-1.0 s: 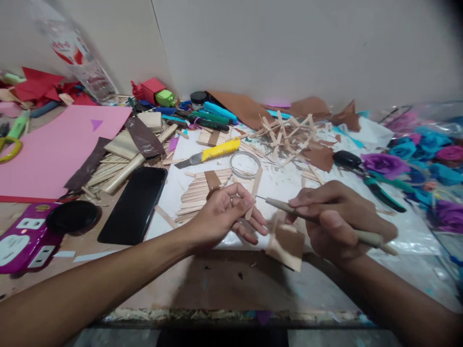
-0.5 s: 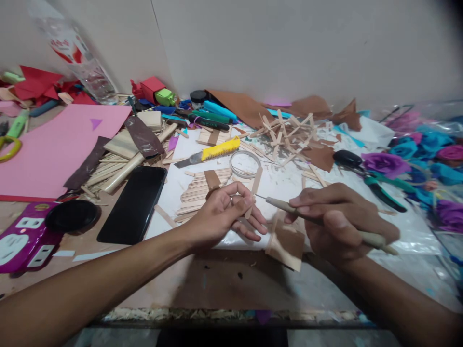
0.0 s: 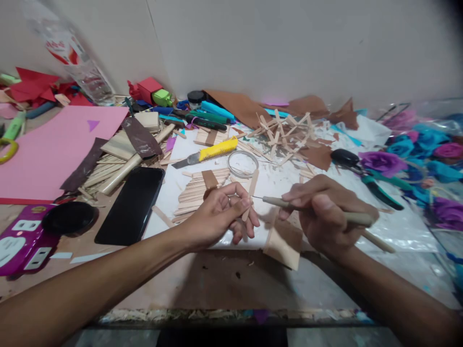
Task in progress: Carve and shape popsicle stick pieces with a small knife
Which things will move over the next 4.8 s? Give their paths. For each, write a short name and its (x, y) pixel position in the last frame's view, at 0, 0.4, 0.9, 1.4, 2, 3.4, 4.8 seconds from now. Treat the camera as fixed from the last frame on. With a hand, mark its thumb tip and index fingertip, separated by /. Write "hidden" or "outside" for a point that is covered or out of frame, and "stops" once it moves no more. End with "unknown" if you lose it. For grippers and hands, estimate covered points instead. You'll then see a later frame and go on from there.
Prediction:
wooden-handled carving knife: (313, 209) (307, 196) (321, 207) (312, 233) (314, 211) (319, 225) (312, 241)
right hand: (311, 196)/(293, 208) (306, 184)/(291, 195) (285, 203)/(273, 209) (274, 215)/(265, 222) (282, 207)/(268, 211) (280, 213)/(271, 218) (275, 222)/(267, 226)

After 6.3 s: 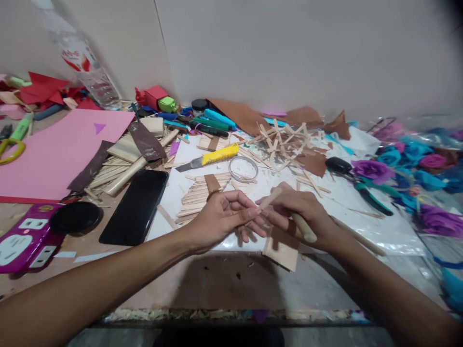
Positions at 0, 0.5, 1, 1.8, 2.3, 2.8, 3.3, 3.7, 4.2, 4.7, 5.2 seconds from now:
wooden-handled carving knife: (295, 218) (297, 216) (277, 201) (273, 214) (344, 189) (322, 201) (326, 207) (325, 210) (324, 213) (318, 211) (350, 200)
notched popsicle stick: (263, 204) (258, 204) (256, 200) (253, 201) (271, 229) (275, 233) (274, 235) (274, 235) (276, 234) (278, 233) (281, 232)
left hand: (264, 211)/(254, 214) (266, 210)/(253, 207) (270, 213)/(253, 204) (271, 216)/(256, 201) (265, 230)/(264, 235) (267, 234)/(269, 238) (267, 233)/(268, 239) (269, 234)/(275, 236) (270, 234)/(278, 237) (264, 233)/(280, 234) (271, 232)/(271, 238)
right hand: (266, 211)/(268, 218) (267, 204)/(265, 207) (275, 201)/(262, 191) (266, 218)/(269, 222) (333, 188)/(317, 213) (359, 160)/(322, 218) (379, 167)/(332, 224) (361, 166)/(329, 223) (331, 188)/(328, 224) (318, 172)/(318, 220) (385, 169)/(351, 213)

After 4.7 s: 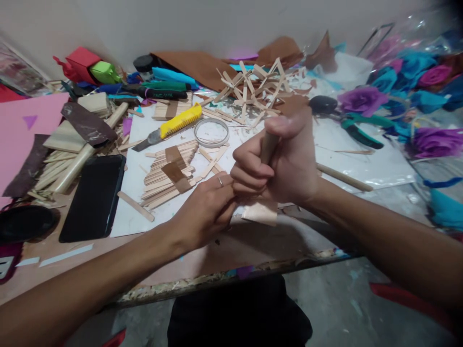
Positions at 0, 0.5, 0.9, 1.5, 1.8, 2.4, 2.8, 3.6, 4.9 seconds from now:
wooden-handled carving knife: (268, 154) (303, 125) (300, 119) (294, 126) (290, 130) (279, 135) (268, 163) (262, 169) (259, 169)
notched popsicle stick: (250, 194) (252, 193) (250, 187) (239, 182) (236, 180) (234, 176) (240, 181) stops
left hand: (236, 198)/(251, 195) (242, 195)/(243, 202) (248, 191)/(241, 199) (243, 183)/(237, 190) (240, 179)/(235, 187) (235, 176)/(231, 187) (234, 179)/(232, 189) (234, 182)/(230, 192) (233, 181)/(228, 191)
right hand: (254, 95)/(274, 167) (336, 47)/(310, 147) (371, 12)/(307, 134) (340, 31)/(317, 138) (376, 5)/(314, 138) (268, 126)/(283, 144) (278, 166)/(275, 169) (273, 176)/(281, 183) (269, 177)/(269, 180)

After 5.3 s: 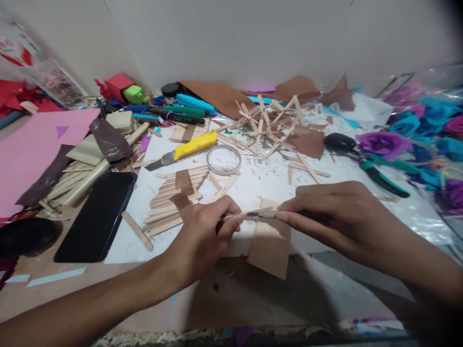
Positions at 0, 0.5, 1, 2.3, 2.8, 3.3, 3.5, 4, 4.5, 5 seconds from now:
wooden-handled carving knife: (275, 215) (292, 203) (292, 201) (273, 245) (281, 239) (270, 166) stops
notched popsicle stick: (247, 218) (248, 208) (252, 217) (254, 267) (254, 267) (256, 255) (259, 253) (263, 261) (267, 274) (256, 256)
left hand: (238, 216)/(236, 226) (243, 214)/(243, 220) (245, 220)/(243, 228) (247, 248)/(239, 261) (250, 254)/(238, 263) (244, 245)/(243, 248) (245, 249)/(248, 253) (251, 249)/(247, 250) (259, 260)/(249, 249) (256, 257)/(245, 241)
right hand: (283, 220)/(284, 223) (291, 206)/(296, 213) (289, 206)/(289, 206) (277, 240)/(281, 243) (284, 232)/(294, 238) (275, 224)/(269, 223) (263, 248)/(258, 249) (262, 258)/(259, 259) (258, 262)/(269, 268) (260, 246)/(262, 263)

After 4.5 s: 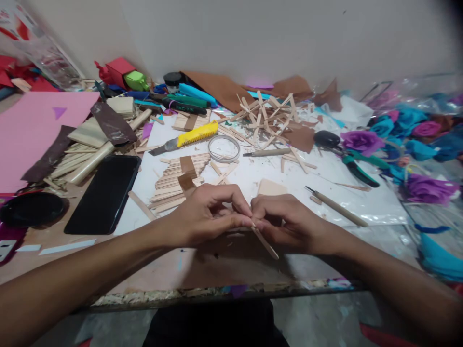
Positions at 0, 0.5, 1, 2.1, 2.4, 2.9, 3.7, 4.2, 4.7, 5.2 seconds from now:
notched popsicle stick: (260, 237) (253, 223) (215, 157) (210, 156) (207, 150) (205, 149) (217, 167) (196, 153) (217, 170) (217, 171)
popsicle stick: hidden hidden (212, 180) (212, 180) (212, 180) (226, 155) (210, 134) (211, 137) (217, 126) (215, 128)
left hand: (255, 225)/(246, 219) (253, 223)/(243, 213) (217, 159)/(215, 150) (212, 161)/(208, 158) (210, 156)/(205, 157) (209, 153)/(203, 162) (223, 171)/(215, 175) (215, 159)/(212, 162) (224, 171)/(219, 175) (225, 171)/(220, 177)
right hand: (253, 229)/(262, 234) (256, 215)/(257, 229) (258, 181)/(253, 179) (223, 184)/(230, 188) (226, 188)/(230, 188) (237, 163)/(240, 167) (229, 155)/(234, 163) (228, 155)/(234, 168) (242, 144)/(235, 147) (243, 149)/(233, 148)

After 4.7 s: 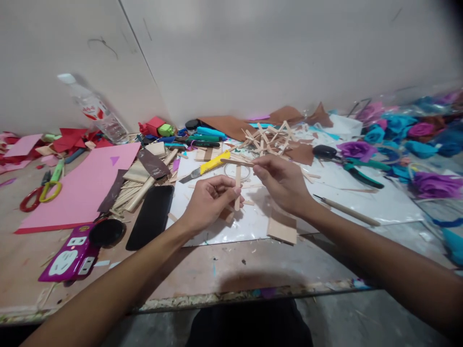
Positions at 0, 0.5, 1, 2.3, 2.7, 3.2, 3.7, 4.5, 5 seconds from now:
notched popsicle stick: (238, 188) (239, 189) (234, 184) (233, 177) (227, 172) (227, 174) (226, 171) (227, 170) (234, 175)
popsicle stick: (240, 162) (239, 163) (234, 176) (238, 179) (236, 175) (237, 175) (237, 174) (238, 174) (246, 180)
popsicle stick: hidden hidden hidden hidden hidden (252, 157) (252, 178) (253, 181) (242, 184)
left hand: (244, 188)/(240, 192) (245, 188)/(241, 193) (243, 184)/(238, 188) (239, 183)/(233, 173) (231, 178)/(226, 170) (229, 176)/(225, 172) (228, 175)/(223, 171) (228, 176)/(224, 171) (235, 182)/(232, 177)
right hand: (254, 168)/(250, 170) (256, 171)/(248, 171) (250, 183)/(241, 182) (252, 179)/(245, 171) (256, 188)/(257, 194) (253, 169)/(254, 159) (252, 177)/(247, 157) (253, 179)/(251, 166) (245, 186)/(244, 179)

